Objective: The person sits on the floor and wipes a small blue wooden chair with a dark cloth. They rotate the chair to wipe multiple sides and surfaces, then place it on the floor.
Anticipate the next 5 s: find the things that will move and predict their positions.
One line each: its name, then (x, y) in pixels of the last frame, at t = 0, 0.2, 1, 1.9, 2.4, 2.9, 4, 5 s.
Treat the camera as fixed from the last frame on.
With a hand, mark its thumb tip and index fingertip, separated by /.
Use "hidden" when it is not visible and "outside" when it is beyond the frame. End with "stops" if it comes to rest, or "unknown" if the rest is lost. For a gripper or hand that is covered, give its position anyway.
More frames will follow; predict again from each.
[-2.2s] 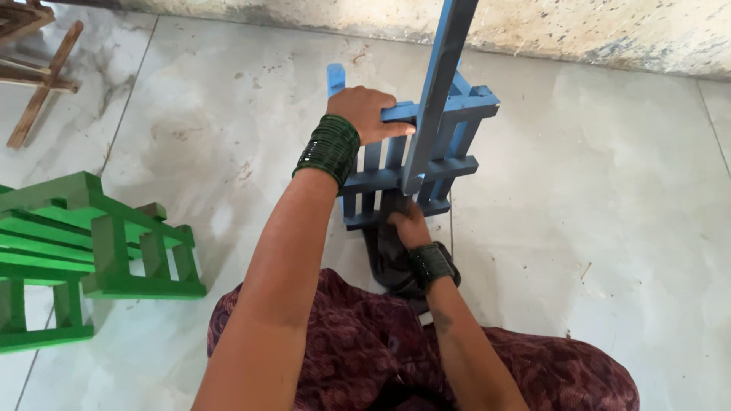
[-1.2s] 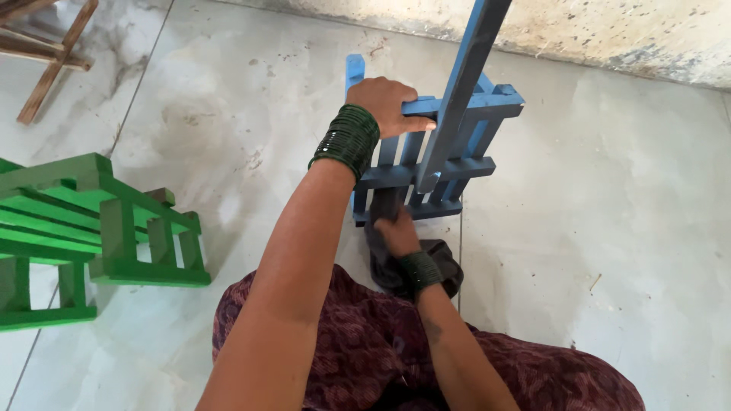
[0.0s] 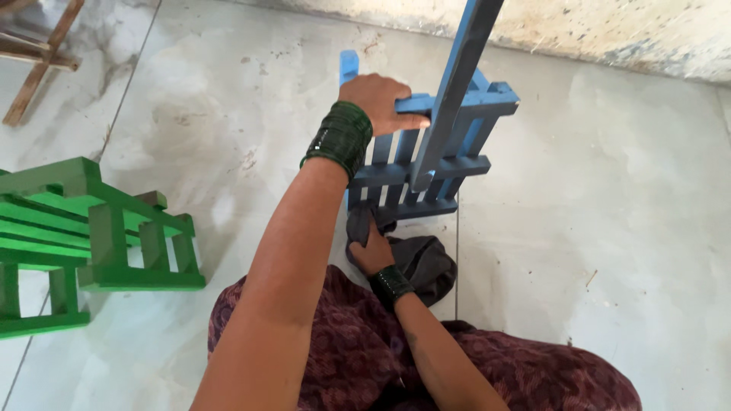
dark grey cloth: (409, 253) (394, 252) (363, 225) (368, 224) (375, 216) (373, 217) (365, 226) (403, 248)
left hand: (428, 124)/(401, 107) (427, 128)/(400, 110) (428, 122)/(401, 107) (431, 129)/(406, 110) (430, 128)/(402, 115) (430, 126)/(400, 114) (429, 91)/(406, 104) (426, 92)/(400, 114)
right hand: (350, 234)/(370, 200) (351, 221)/(364, 198) (359, 189)/(381, 147) (370, 206)/(406, 171) (378, 191)/(406, 153) (377, 189)/(397, 157) (366, 194)/(384, 162) (459, 246)/(454, 226)

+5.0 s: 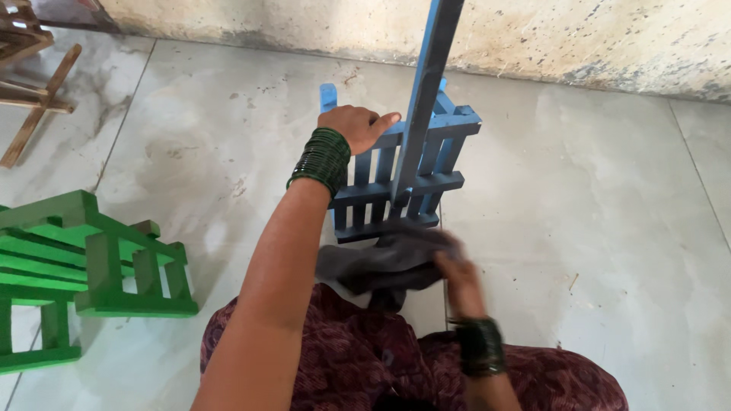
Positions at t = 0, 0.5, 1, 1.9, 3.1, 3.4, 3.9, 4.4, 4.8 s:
small blue wooden chair: (400, 162) (397, 163) (396, 165) (394, 166) (392, 165) (398, 166) (397, 169) (394, 201) (432, 207)
dark grey cloth: (388, 260) (409, 225) (410, 232) (413, 225) (418, 216) (473, 210) (427, 245) (417, 268) (452, 266)
left hand: (397, 115)/(377, 136) (396, 120)/(372, 138) (398, 123)/(375, 139) (395, 123)/(376, 138) (395, 124)/(377, 136) (396, 126)/(378, 138) (398, 133)/(377, 142) (351, 175)/(346, 176) (357, 176)/(356, 174)
right hand: (439, 254)/(434, 237) (417, 183)/(422, 160) (421, 192)/(418, 173) (431, 189)/(444, 172) (444, 151)/(450, 128) (538, 185)/(531, 181) (444, 193)/(453, 179) (428, 241)/(454, 227) (442, 251)/(474, 238)

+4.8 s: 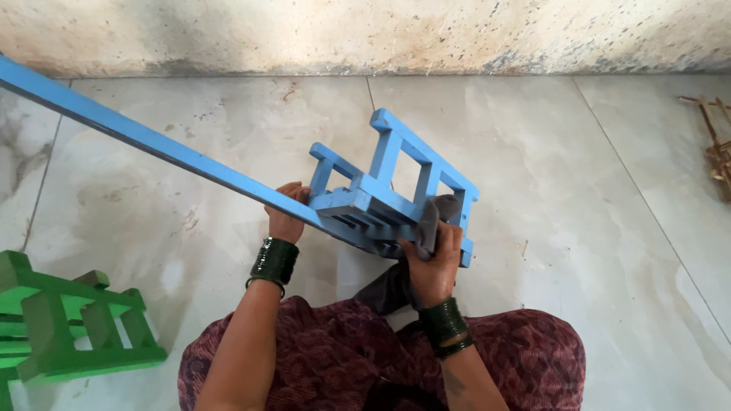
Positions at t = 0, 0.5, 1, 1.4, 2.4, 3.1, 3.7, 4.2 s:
small blue wooden chair: (386, 203) (350, 200) (348, 200) (347, 207) (344, 209) (373, 223) stops
dark grey cloth: (413, 253) (378, 239) (377, 247) (384, 228) (512, 325) (456, 277) (457, 276) (477, 314)
left hand: (310, 187)/(308, 184) (287, 218)/(272, 206) (295, 215)/(237, 193) (300, 213)/(277, 181) (285, 226)/(266, 192) (322, 238)/(316, 208) (325, 236)/(322, 208) (322, 230)/(318, 203)
right hand: (402, 242)/(428, 224) (355, 226)/(374, 197) (355, 223)/(371, 189) (387, 250)/(400, 222) (622, 285)/(581, 253) (473, 218)/(446, 208) (459, 214)/(438, 209) (512, 298)/(490, 272)

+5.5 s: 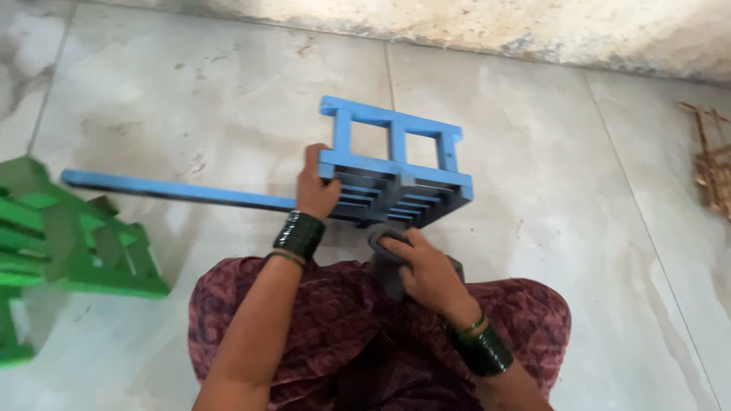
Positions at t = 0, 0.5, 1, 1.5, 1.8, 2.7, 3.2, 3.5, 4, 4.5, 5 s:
small blue wooden chair: (386, 174) (380, 172) (384, 176) (372, 179) (371, 179) (371, 166) (391, 173) (391, 182) (402, 189) (398, 186) (382, 181)
dark grey cloth: (391, 260) (423, 253) (503, 198) (426, 212) (426, 216) (397, 214) (352, 238) (375, 212) (364, 221) (344, 218) (456, 272)
left hand: (332, 175)/(326, 149) (327, 175)/(320, 152) (329, 182)/(322, 157) (329, 187)/(324, 162) (329, 188)/(324, 161) (322, 178)/(315, 155) (326, 190)/(320, 160) (338, 198)/(338, 165) (346, 203)/(344, 161) (340, 188)/(331, 160) (321, 188)/(318, 162)
right hand: (415, 260)/(396, 234) (437, 244)/(436, 219) (521, 172)/(541, 136) (399, 140)/(388, 144) (388, 149)/(393, 153) (419, 198)/(372, 185) (358, 168)/(346, 131) (385, 132)/(394, 98) (365, 155)/(341, 129) (362, 216)/(339, 199) (523, 252)/(506, 236)

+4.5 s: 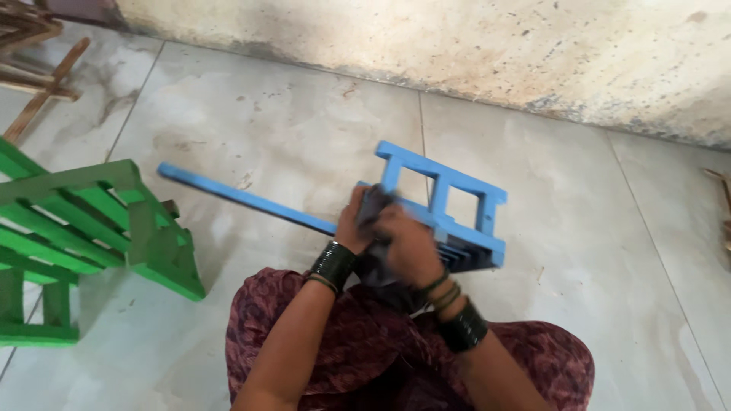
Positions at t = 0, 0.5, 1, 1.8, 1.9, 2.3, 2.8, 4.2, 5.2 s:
small blue wooden chair: (429, 217) (414, 212) (410, 234) (405, 244) (395, 248) (377, 259) (388, 246) (385, 231) (407, 218)
dark grey cloth: (379, 240) (479, 304) (462, 281) (449, 287) (443, 289) (430, 296) (436, 289) (416, 288) (400, 282)
left hand: (376, 214)/(371, 188) (358, 213)/(358, 189) (348, 225)/(353, 196) (361, 204)/(348, 172) (366, 204)/(347, 175) (354, 204)/(333, 202) (367, 210)/(362, 176) (387, 230)/(379, 206) (398, 237)/(367, 194)
right hand: (396, 240)/(377, 222) (546, 290)/(529, 274) (521, 260)/(497, 247) (472, 261)/(476, 249) (459, 270)/(468, 254) (432, 290)/(444, 272) (443, 274)/(452, 253) (420, 275)/(425, 250) (401, 294)/(419, 265)

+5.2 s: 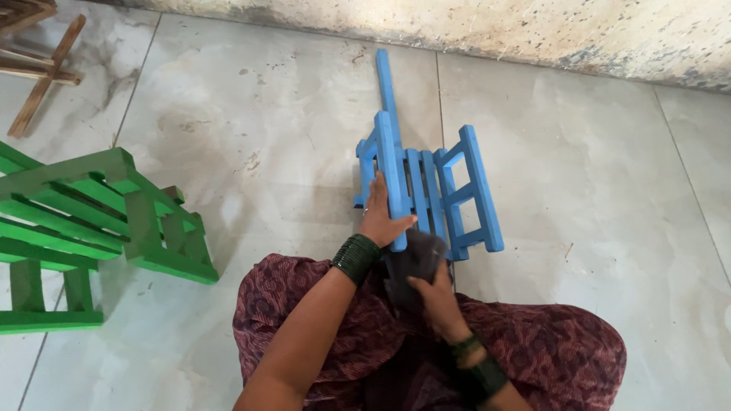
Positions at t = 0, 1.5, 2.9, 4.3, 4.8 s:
dark grey cloth: (413, 265) (377, 205) (381, 208) (392, 231) (560, 271)
left hand: (411, 217)/(377, 171) (355, 211)/(350, 169) (356, 206)/(348, 165) (368, 199)/(352, 162) (371, 205)/(350, 164)
right hand: (415, 278)/(435, 246) (359, 189)/(363, 169) (373, 134)/(372, 127) (393, 230)/(398, 209) (570, 269)/(579, 260)

